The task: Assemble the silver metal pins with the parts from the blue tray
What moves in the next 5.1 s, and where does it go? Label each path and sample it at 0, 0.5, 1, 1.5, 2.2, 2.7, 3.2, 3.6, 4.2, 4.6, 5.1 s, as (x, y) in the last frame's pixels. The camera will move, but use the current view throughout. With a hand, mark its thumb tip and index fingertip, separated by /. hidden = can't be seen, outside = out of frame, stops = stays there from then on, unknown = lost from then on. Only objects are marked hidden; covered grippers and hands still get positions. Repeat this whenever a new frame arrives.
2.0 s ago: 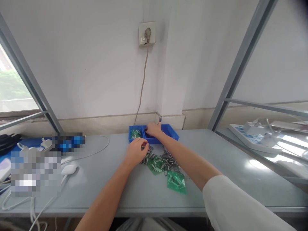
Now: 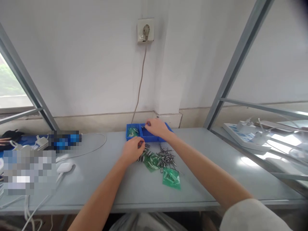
silver metal sleeve: hidden hidden (144, 146) (145, 139) (146, 139) (145, 138) (143, 136) (143, 137) (148, 127) hidden hidden
left hand: (143, 143)/(144, 143) (142, 148)/(143, 150) (143, 149)/(143, 150) (144, 141)/(144, 139) (144, 140)/(145, 137) (146, 141)/(146, 138) (143, 139)/(144, 137) (140, 141)/(143, 137) (140, 139)/(141, 139) (142, 141)/(143, 141) (142, 142)/(143, 142)
right hand: (148, 126)/(146, 126) (150, 148)/(146, 146) (149, 147)/(145, 146) (147, 137)/(148, 143) (148, 137)/(144, 141) (147, 136)/(147, 142) (145, 139)/(143, 135) (144, 140)/(142, 137) (148, 128)/(147, 127) stops

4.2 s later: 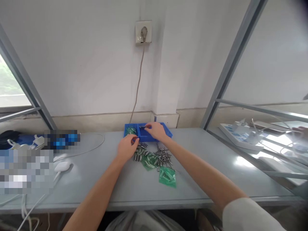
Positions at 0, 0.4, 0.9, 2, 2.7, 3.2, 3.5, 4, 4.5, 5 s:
left hand: (138, 139)/(138, 139) (139, 142)/(140, 142) (140, 142)/(141, 142) (141, 143)/(142, 143) (141, 143)/(142, 143) (140, 143)/(141, 143) (140, 145)/(141, 145) (142, 146)/(143, 146) stops
right hand: (146, 129)/(145, 127) (145, 129)/(143, 129) (145, 128)/(143, 129) (144, 128)/(143, 128) (143, 129)/(143, 129) (144, 123)/(143, 123) (157, 145)/(155, 146) (158, 150)/(158, 148) (157, 149)/(155, 149) (155, 154)/(154, 153)

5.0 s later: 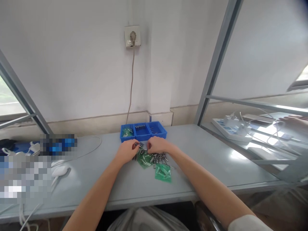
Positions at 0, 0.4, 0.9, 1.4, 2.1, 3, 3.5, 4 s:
silver metal pin: hidden hidden (143, 134) (168, 122) hidden hidden hidden hidden
left hand: (139, 146)/(140, 145) (141, 144)/(140, 150) (137, 139)/(138, 141) (137, 139)/(138, 143) (137, 143)/(138, 145) (135, 145)/(137, 145) (137, 150)/(138, 147) (137, 145)/(137, 146)
right hand: (151, 152)/(150, 151) (145, 148)/(144, 147) (140, 132)/(144, 139) (167, 121)/(167, 124) (152, 139)/(151, 141) (140, 146)/(138, 147) (141, 144)/(139, 147) (139, 142)/(137, 145)

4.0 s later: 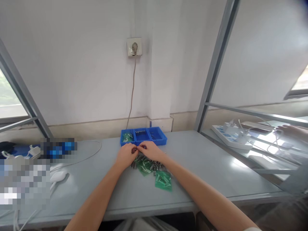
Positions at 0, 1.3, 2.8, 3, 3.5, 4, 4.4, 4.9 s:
silver metal pin: hidden hidden hidden hidden hidden hidden (146, 149) (151, 138)
left hand: (137, 151)/(137, 152) (135, 147)/(135, 145) (136, 147)/(137, 148) (136, 148)/(137, 149) (135, 148)/(137, 149) (137, 151)/(139, 151) stops
right hand: (139, 148)/(138, 151) (137, 145)/(135, 144) (142, 133)/(141, 133) (142, 133)/(141, 134) (141, 139)/(140, 139) (156, 155)/(150, 154) (152, 152)/(145, 150) (151, 134)/(150, 134)

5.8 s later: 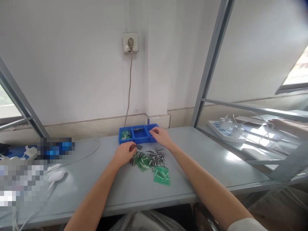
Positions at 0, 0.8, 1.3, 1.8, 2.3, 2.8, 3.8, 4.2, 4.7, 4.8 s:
silver metal pin: hidden hidden (144, 152) (154, 140) (154, 134) hidden hidden hidden hidden hidden
right hand: (150, 132)/(151, 135) (149, 150)/(143, 150) (148, 152)/(144, 154) (153, 136)/(152, 137) (153, 127)/(160, 132) (153, 152)/(152, 153) (141, 142)/(136, 139) (140, 143)/(140, 139) (139, 145)/(138, 142) (139, 145)/(137, 143)

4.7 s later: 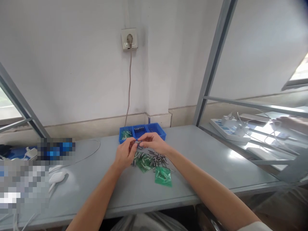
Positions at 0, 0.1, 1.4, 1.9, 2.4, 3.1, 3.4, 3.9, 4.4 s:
silver metal sleeve: (138, 142) (137, 143) (140, 133) (140, 129) hidden hidden hidden hidden hidden
left hand: (135, 144)/(136, 142) (135, 144)/(137, 143) (132, 139)/(134, 147) (137, 142)/(134, 150) (137, 142)/(136, 150) (137, 144)/(136, 150) stops
right hand: (139, 145)/(138, 142) (139, 145)/(138, 143) (141, 132)/(140, 131) (143, 131)/(141, 131) (142, 130)/(142, 130) (147, 144)/(146, 143) (150, 151)/(147, 150) (151, 148)/(145, 148) (147, 143)/(143, 147)

